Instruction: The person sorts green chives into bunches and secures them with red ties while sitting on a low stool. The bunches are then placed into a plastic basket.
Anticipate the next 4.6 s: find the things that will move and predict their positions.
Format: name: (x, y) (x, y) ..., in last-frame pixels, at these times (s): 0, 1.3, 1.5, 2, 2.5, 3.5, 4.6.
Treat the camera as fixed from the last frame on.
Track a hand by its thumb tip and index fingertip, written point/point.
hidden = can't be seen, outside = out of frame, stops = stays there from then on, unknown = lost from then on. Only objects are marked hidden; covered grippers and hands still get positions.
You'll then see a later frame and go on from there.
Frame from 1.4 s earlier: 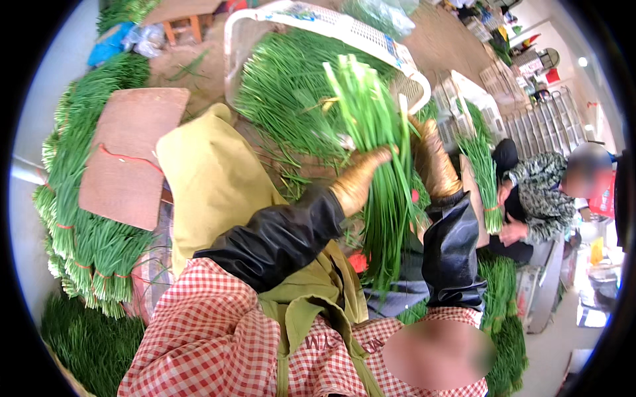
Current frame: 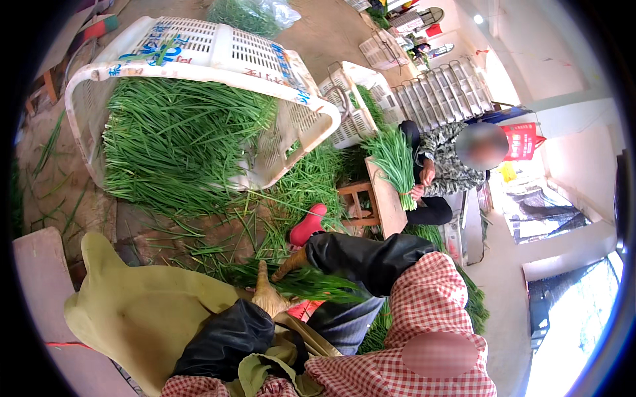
bunch of green chives: (298, 283) (203, 296) (240, 281) (161, 300) (147, 338) (152, 327) (145, 342)
left hand: (264, 260)/(292, 272) outside (195, 339)/(179, 294) (139, 379)/(165, 333) outside/(134, 363) (120, 382)/(128, 354) outside
right hand: (276, 282)/(281, 291) (281, 200)/(277, 198) (281, 230)/(273, 229) (226, 220)/(205, 216) (257, 240)/(241, 244) (258, 243)/(268, 201) (236, 287)/(235, 278)

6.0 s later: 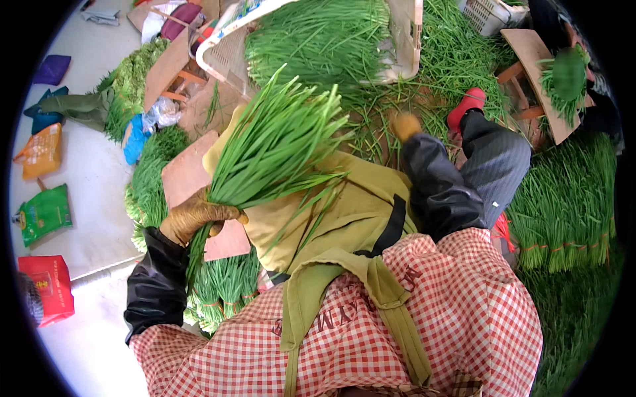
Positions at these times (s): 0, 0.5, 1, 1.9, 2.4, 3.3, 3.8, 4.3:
bunch of green chives: (260, 154) (306, 142) (333, 184) (323, 170) (190, 246) (207, 227) (203, 237) hidden
left hand: (239, 211)/(244, 201) (266, 218)/(260, 174) (293, 233)/(277, 163) (317, 163)/(345, 164) (159, 237)/(176, 217) (212, 228)/(182, 222) (196, 219)/(162, 214) (134, 83)/(89, 53)
right hand: (385, 117)/(385, 113) (363, 100)/(326, 99) (392, 97)/(356, 105) (324, 101)/(326, 72) (143, 180)/(146, 181) (186, 195)/(192, 187) (285, 80)/(290, 73) (303, 29)/(301, 24)

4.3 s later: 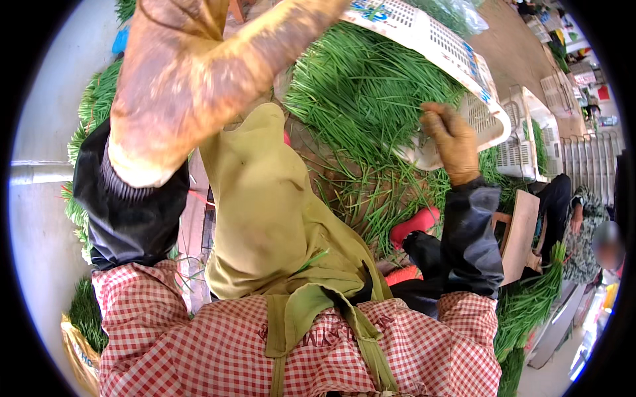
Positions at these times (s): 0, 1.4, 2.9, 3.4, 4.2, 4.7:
bunch of green chives: hidden hidden (321, 85) (354, 83) (445, 153) (444, 262)
left hand: (403, 99)/outside (294, 90)/(300, 87) (278, 91)/(295, 91) (340, 66)/(357, 80) (200, 134)/(179, 122) (486, 300)/(516, 218)
right hand: (432, 117)/(431, 108) (307, 95)/(305, 71) (304, 116)/(296, 81) (339, 100)/(349, 77) (540, 139)/(540, 128) (549, 153)/(524, 107)

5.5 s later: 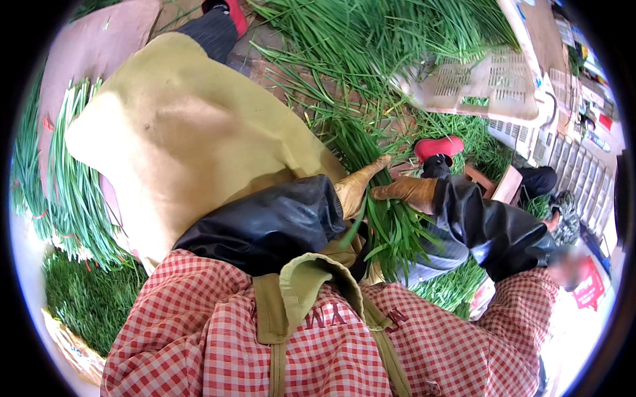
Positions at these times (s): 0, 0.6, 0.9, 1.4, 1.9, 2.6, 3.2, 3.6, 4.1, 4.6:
bunch of green chives: (378, 194) (370, 170) (352, 137) (249, 187) (267, 189) (258, 185) (248, 193) (245, 197) (237, 172) (242, 169)
left hand: (360, 174)/(385, 174) (363, 194)/(367, 176) (279, 192)/(337, 127) (166, 253)/(210, 204) (183, 234)/(188, 203) (169, 203)/(206, 174) (172, 214)/(206, 171) (179, 219)/(210, 173) (190, 242)/(166, 205) (188, 240)/(183, 221)
right hand: (372, 192)/(368, 198) (411, 180)/(376, 164) (433, 125)/(413, 91) (388, 128)/(386, 128) (336, 187)/(325, 160) (411, 136)/(389, 102) (351, 154)/(338, 147) (409, 142)/(392, 144) (369, 191)/(365, 186) (294, 214)/(294, 204)

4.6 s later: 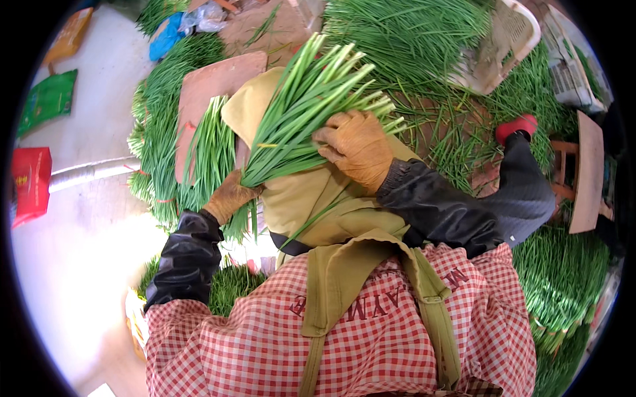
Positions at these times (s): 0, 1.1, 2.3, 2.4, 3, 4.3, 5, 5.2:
bunch of green chives: (296, 121) (296, 135) (297, 119) (296, 118) (296, 118) (300, 110) (293, 122) (289, 123)
left hand: (262, 187)/(263, 177) (252, 182)/(245, 168) (244, 175)/(231, 190) (246, 175)/(233, 191) (250, 178)/(242, 190) (259, 165)/(265, 181) (252, 174)/(244, 191) (250, 177)/(243, 195)
right hand: (332, 144)/(331, 137) (429, 77)/(430, 88) (428, 133)/(434, 132) (436, 103)/(437, 108) (485, 71)/(473, 76) (386, 96)/(396, 70) (361, 86)/(354, 82) (426, 99)/(423, 100)

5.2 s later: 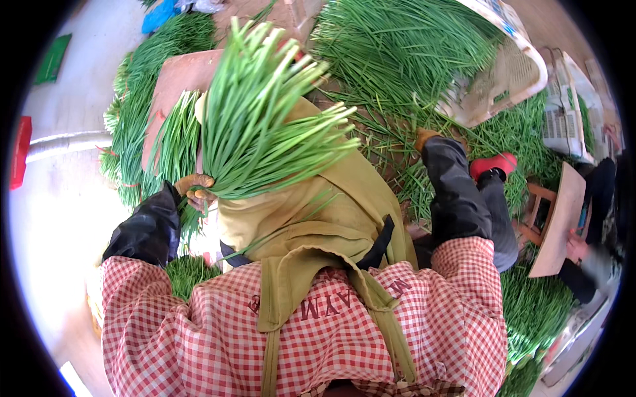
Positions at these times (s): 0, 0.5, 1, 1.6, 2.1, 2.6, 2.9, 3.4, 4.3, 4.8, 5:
bunch of green chives: (258, 129) (262, 123) (261, 130) (349, 81) (304, 192) (338, 188) (357, 192) (358, 195) (343, 193) (348, 194) (351, 212)
left hand: (212, 180)/(204, 197) (215, 174)/(207, 191) (218, 174)/(215, 188) (342, 81)/(328, 95) (249, 240)/(243, 248) (326, 132)/(336, 139) (336, 184)/(356, 189) (347, 194)/(363, 190) (336, 158)/(348, 165) (346, 170)/(361, 177) (357, 192)/(365, 196)
right hand: (403, 126)/(401, 125) (375, 116)/(364, 118) (356, 72)/(362, 23) (364, 145)/(364, 147) (399, 108)/(356, 84) (442, 120)/(373, 107) (430, 222)/(415, 211) (404, 134)/(384, 136) (454, 218)/(450, 184) (440, 209)/(440, 189) (433, 191)/(421, 162)

